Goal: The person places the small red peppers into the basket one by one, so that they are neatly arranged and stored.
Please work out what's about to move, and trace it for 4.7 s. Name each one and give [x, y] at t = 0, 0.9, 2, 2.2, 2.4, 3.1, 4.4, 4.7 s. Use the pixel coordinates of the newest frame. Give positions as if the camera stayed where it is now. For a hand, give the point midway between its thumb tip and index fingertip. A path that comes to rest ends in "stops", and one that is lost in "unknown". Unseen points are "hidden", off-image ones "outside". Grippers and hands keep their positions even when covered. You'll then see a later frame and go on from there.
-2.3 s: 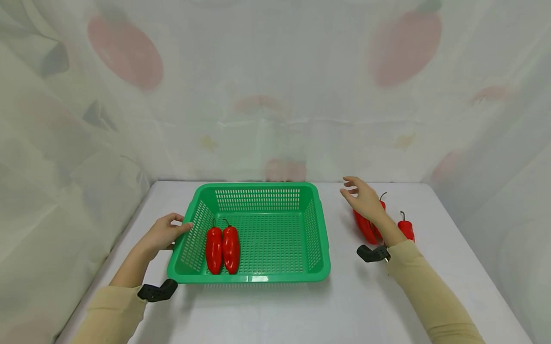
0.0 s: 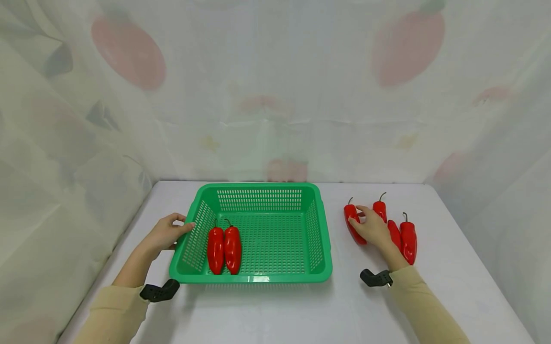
small red pepper: [354, 224] [352, 223] [353, 217] [352, 214] [352, 211] [347, 202] [315, 197] [308, 200]
right hand: [349, 215] [345, 217] [347, 208] [346, 205] [347, 202] [342, 193] [308, 188] [300, 190]

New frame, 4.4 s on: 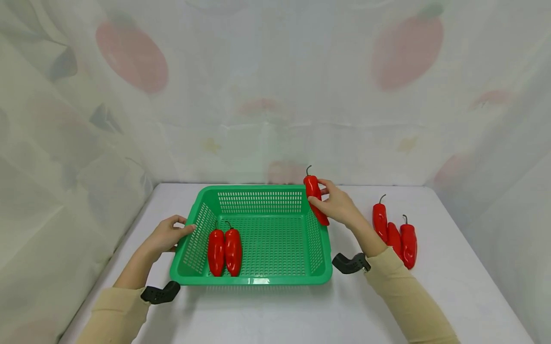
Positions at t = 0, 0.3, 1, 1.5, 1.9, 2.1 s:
small red pepper: [315, 200] [308, 202] [293, 207] [281, 213] [271, 222] [268, 224]
right hand: [308, 191] [300, 192] [284, 196] [272, 203] [261, 211] [258, 214]

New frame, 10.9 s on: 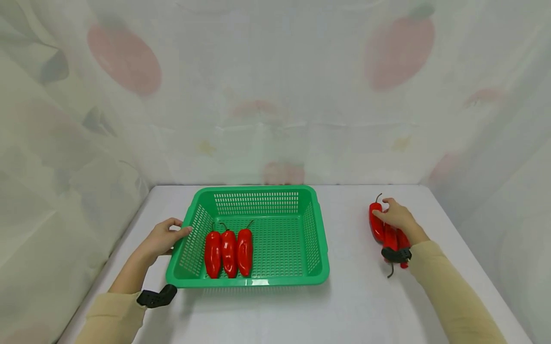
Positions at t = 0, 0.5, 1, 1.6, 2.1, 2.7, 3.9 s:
small red pepper: [376, 222] [375, 221] [366, 221] [359, 219] [359, 219] [358, 218] [347, 202]
right hand: [375, 208] [371, 210] [363, 209] [355, 208] [353, 210] [353, 210] [341, 195]

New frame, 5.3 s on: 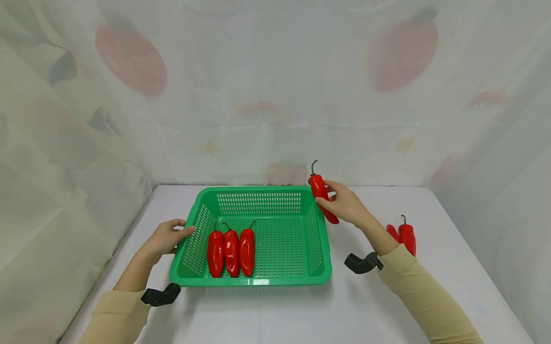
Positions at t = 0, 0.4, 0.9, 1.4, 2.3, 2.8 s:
small red pepper: [322, 199] [315, 200] [303, 202] [294, 208] [281, 219] [273, 230]
right hand: [314, 191] [307, 192] [295, 193] [285, 199] [271, 211] [262, 217]

